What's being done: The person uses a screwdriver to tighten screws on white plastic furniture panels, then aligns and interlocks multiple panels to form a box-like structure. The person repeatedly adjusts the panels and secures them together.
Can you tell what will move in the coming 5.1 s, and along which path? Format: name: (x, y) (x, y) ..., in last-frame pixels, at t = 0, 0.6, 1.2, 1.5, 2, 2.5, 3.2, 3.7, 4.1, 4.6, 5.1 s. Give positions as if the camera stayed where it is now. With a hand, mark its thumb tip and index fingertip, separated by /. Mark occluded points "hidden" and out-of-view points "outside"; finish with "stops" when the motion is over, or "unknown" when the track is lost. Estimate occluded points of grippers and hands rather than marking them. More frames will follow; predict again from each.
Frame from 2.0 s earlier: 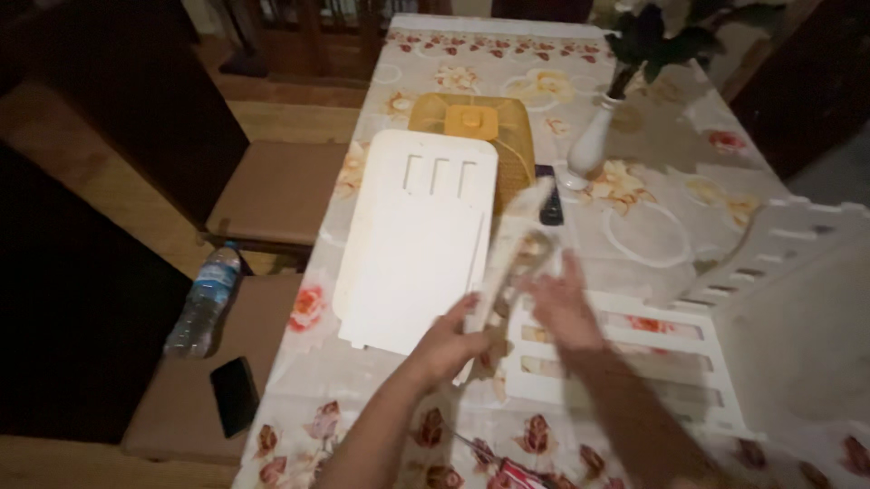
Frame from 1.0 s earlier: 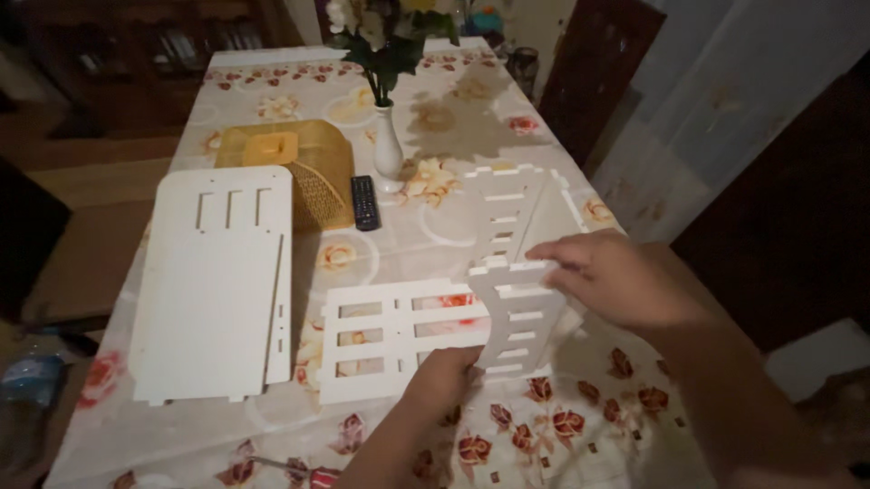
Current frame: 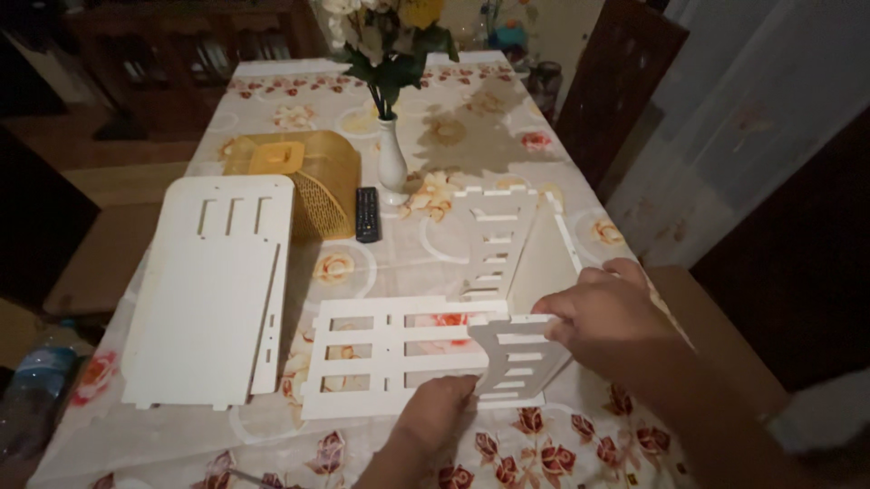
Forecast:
curved white slotted side panel: (517, 356) (467, 324) stops
solid white shelf panel with tabs: (201, 319) (201, 319) (201, 319) (180, 308) (213, 320) (289, 352) (364, 373) (353, 356) (386, 376) (425, 277) (440, 295)
left hand: (472, 393)/(477, 393) (329, 359)/(335, 340) (241, 366)/(166, 325) (188, 344)/(110, 334) (170, 347)/(151, 354) (181, 346)/(195, 372) (303, 477)/(240, 399) (322, 418)/(333, 404) (315, 423)/(333, 393) (402, 399)/(372, 345) (417, 379)/(408, 322)
right hand: (556, 338)/(546, 324) (586, 337)/(585, 312) (481, 341)/(499, 317) (340, 348)/(352, 324) (240, 357)/(251, 356) (322, 348)/(335, 351) (393, 326)/(422, 285) (371, 237)/(383, 183) (348, 304)/(349, 235) (436, 222)/(471, 228) (450, 253)/(481, 261)

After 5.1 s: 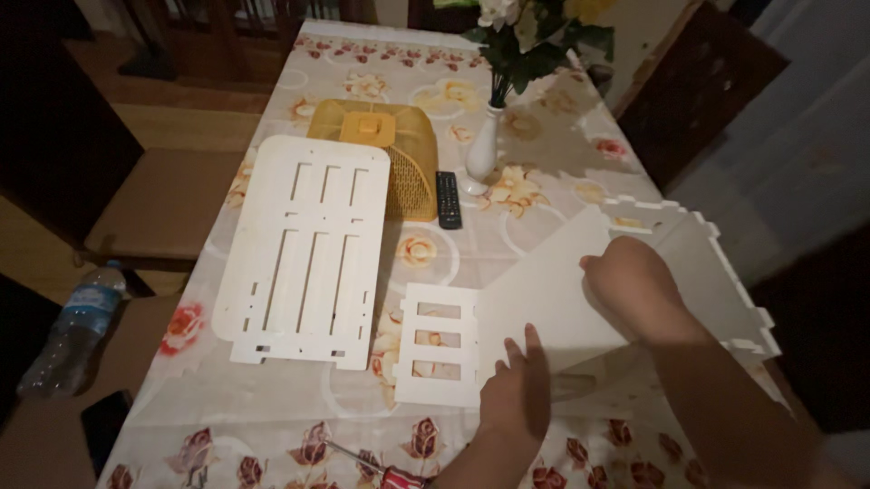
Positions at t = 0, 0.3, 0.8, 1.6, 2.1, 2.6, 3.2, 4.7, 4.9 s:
solid white shelf panel with tabs: (551, 302) (546, 302) (543, 298) (502, 289) (512, 284) (522, 369) stops
long white slatted panel: (315, 251) (315, 251) (315, 251) (315, 251) (315, 251) (315, 251) (315, 251) (277, 290) (322, 305)
left hand: (534, 385)/(525, 325) (532, 387)/(525, 329) (529, 385)/(517, 332) (497, 378)/(484, 330) (487, 380)/(479, 347) (443, 398)/(411, 355) (434, 383)/(399, 347) outside/(226, 413) (148, 444)/(181, 399)
right hand: (587, 263)/(614, 275) (580, 264)/(602, 274) (573, 268)/(602, 274) (515, 255)/(533, 249) (557, 225)/(562, 249) (627, 389)/(636, 375) (599, 402)/(609, 396) (376, 321)/(368, 323) (425, 327)/(423, 329)

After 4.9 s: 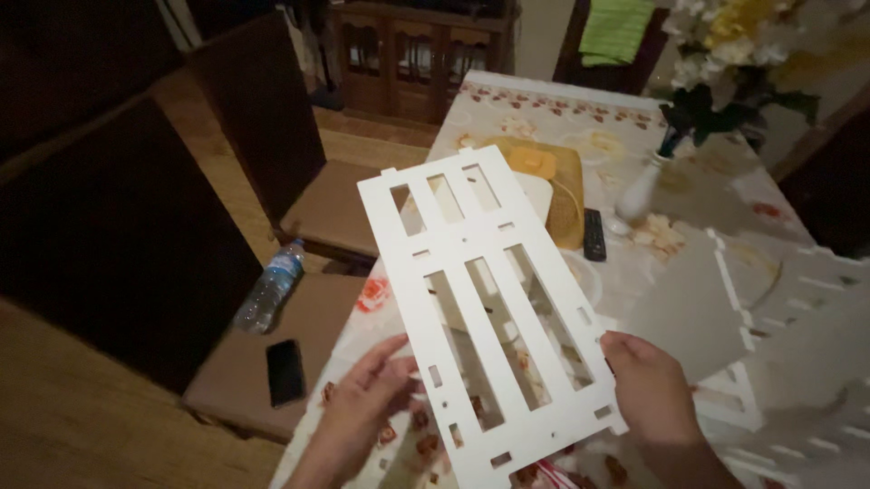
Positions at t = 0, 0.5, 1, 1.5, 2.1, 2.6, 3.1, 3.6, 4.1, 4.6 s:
solid white shelf panel with tabs: (687, 312) (687, 312) (687, 312) (687, 312) (687, 312) (687, 312) (687, 312) (687, 312) (707, 390) (726, 396)
long white slatted panel: (487, 310) (557, 268) (810, 281) (787, 276) (746, 284) (723, 281) (719, 291) (711, 286) (733, 282) (734, 294)
left hand: (405, 368)/(413, 346) (532, 340)/(535, 320) (828, 412)/(803, 390) (712, 322)/(693, 321) (657, 303)/(649, 305) (639, 296)/(634, 293) (640, 297)/(625, 299) (669, 310)/(658, 322) (776, 362)/(725, 327) (735, 355)/(707, 364)
right hand: (611, 340)/(599, 344) outside outside outside outside outside outside outside (828, 377)/(833, 315) (824, 389)/(791, 333)

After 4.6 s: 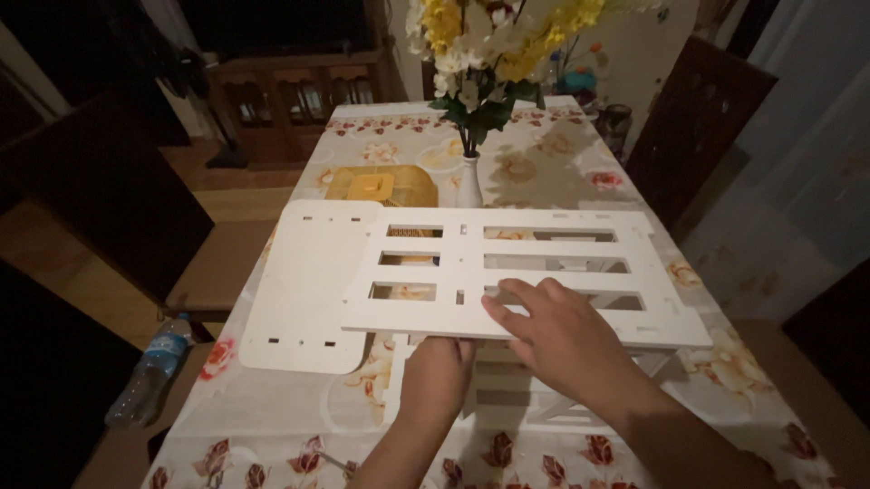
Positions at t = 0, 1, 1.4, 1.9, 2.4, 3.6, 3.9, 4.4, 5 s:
curved white slotted side panel: (571, 405) (571, 405) (571, 405) (612, 390) (609, 388) (599, 383) stops
left hand: (467, 331)/(461, 344) (477, 365)/(444, 351) (559, 384)/(536, 356) (573, 359)/(574, 347) (572, 352)/(570, 349) (444, 319)/(445, 333) (451, 318)/(454, 315) (614, 386)/(582, 330) (650, 350)/(642, 308)
right hand: (515, 344)/(483, 302) (510, 348)/(483, 295) (601, 349)/(602, 298) (614, 355)/(608, 325) (615, 363)/(606, 327) (657, 298)/(672, 290) (662, 311)/(649, 308) (690, 271)/(643, 283) (672, 373)/(707, 344)

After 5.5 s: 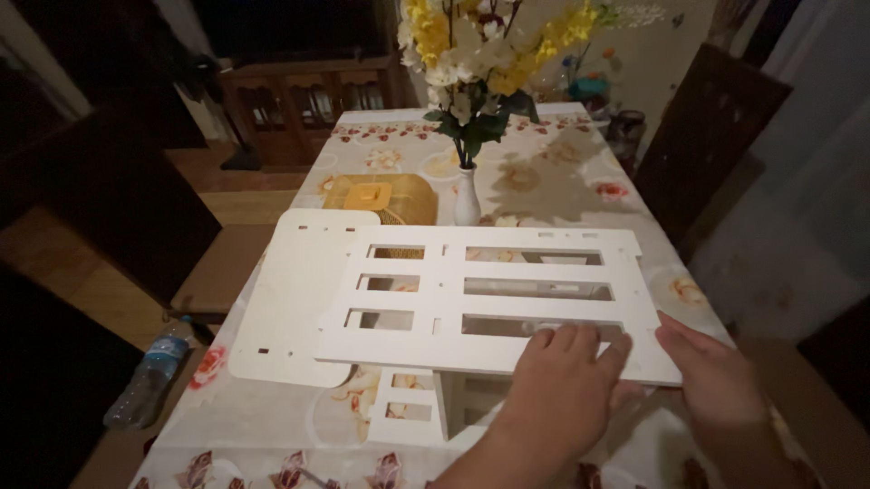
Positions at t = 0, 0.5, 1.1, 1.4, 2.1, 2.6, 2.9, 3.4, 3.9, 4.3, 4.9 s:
long white slatted panel: (492, 296) (494, 296) (497, 300) (497, 306) (492, 328) (488, 326) (488, 330) (482, 335) (486, 336) (480, 325) (487, 325)
left hand: (641, 390)/(626, 338) (512, 313)/(459, 271) (516, 323)/(452, 268) (510, 317)/(457, 285) (546, 267)/(536, 245) (537, 261)/(534, 246) (560, 260)/(546, 239) (571, 244)/(546, 252) (583, 244)/(556, 249) (579, 232)/(564, 257) (583, 237)/(567, 262)
right hand: (665, 330)/(649, 324) (663, 328)/(655, 318) (622, 232)/(616, 232) (612, 235)/(600, 241) (607, 239)/(595, 240) (596, 231)/(594, 244) (601, 233)/(596, 243) (631, 236)/(599, 250) (637, 238)/(613, 248) (625, 231)/(591, 248) (622, 236)/(604, 244)

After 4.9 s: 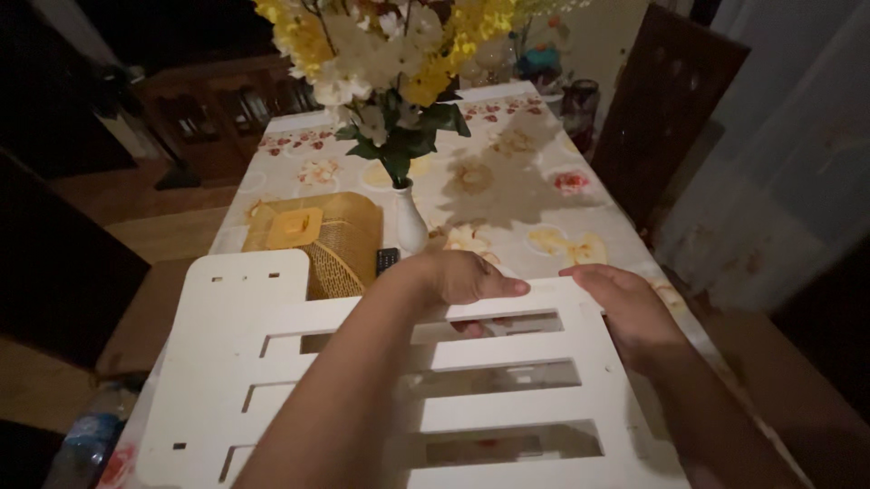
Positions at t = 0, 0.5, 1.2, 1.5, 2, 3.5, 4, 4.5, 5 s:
long white slatted panel: (435, 387) (437, 396) (420, 353) (425, 395) (431, 368) stops
screwdriver with red and white handle: hidden hidden hidden hidden outside outside outside (554, 359) (369, 300)
left hand: (532, 290)/(519, 312) (381, 287)/(349, 295) (409, 340)/(359, 287) (416, 387)/(362, 338) outside outside outside (340, 371)/(348, 368) (333, 388)/(339, 379)
right hand: (582, 274)/(562, 281) (593, 276)/(571, 284) (549, 336)/(563, 281) (536, 382)/(564, 324) outside/(468, 477) outside outside (706, 305)/(627, 323) (475, 209)/(488, 195)

